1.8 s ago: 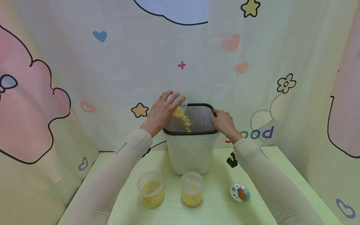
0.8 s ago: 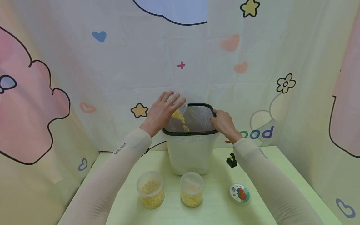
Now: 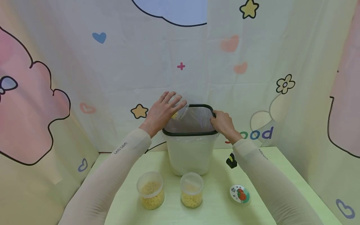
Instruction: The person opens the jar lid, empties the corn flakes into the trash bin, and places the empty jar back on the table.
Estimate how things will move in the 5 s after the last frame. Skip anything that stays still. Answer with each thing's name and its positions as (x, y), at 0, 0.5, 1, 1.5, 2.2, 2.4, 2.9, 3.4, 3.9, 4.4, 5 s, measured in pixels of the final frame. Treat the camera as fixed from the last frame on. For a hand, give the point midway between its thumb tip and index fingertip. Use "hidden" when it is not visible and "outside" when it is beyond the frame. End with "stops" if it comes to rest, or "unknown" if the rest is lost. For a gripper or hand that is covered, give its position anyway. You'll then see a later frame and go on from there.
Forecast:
clear plastic jar without a lid: (179, 111) (179, 111) (180, 113) (181, 114) (182, 116) (183, 117) (182, 116) (182, 116) (182, 116) (184, 118) (179, 101)
left hand: (178, 108) (178, 109) (180, 111) (180, 112) (182, 114) stops

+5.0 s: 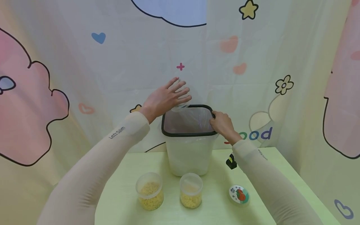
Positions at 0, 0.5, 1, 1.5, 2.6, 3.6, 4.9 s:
clear plastic jar without a lid: (178, 102) (180, 114) (179, 114) (175, 111) (177, 110) (179, 117) (191, 148)
left hand: (178, 102) (179, 115) (177, 112) (175, 107) (176, 110) (177, 118) (191, 145)
right hand: (212, 115) (212, 115) (212, 114) (212, 114) (205, 113) (207, 118) (223, 146)

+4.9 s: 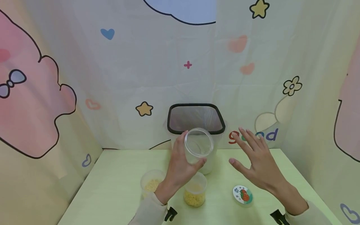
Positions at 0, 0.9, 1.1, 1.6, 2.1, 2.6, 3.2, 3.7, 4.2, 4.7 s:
clear plastic jar without a lid: (198, 146) (212, 165) (215, 168) (221, 175) (225, 180) (227, 182) (228, 185) stops
left hand: (197, 143) (211, 160) (214, 164) (220, 170) (224, 175) (227, 178) (225, 181) stops
right hand: (230, 145) (236, 162) (238, 165) (241, 170) (244, 177) (246, 181) stops

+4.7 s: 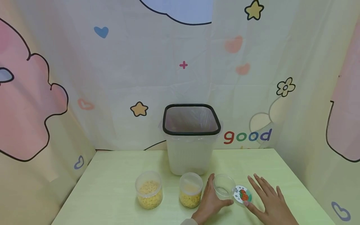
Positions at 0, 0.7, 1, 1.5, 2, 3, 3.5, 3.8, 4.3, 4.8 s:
left hand: (221, 182) (225, 171) (226, 168) (222, 165) (216, 165) (199, 167) (193, 169) (191, 171) (187, 174) (189, 178)
right hand: (243, 184) (245, 179) (243, 177) (239, 172) (232, 170) (219, 168) (213, 169) unknown

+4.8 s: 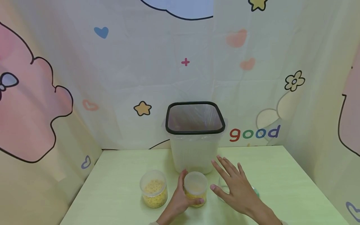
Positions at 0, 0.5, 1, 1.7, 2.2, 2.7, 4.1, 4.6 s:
small clear jar of corn flakes: (195, 193) (195, 193) (196, 192) (191, 187) (190, 184) (189, 183) (190, 184) (193, 184)

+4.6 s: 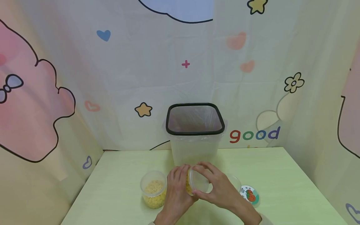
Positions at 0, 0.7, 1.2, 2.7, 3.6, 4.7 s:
right hand: (192, 176) (194, 181) (194, 168) (195, 180) (193, 164) (192, 179)

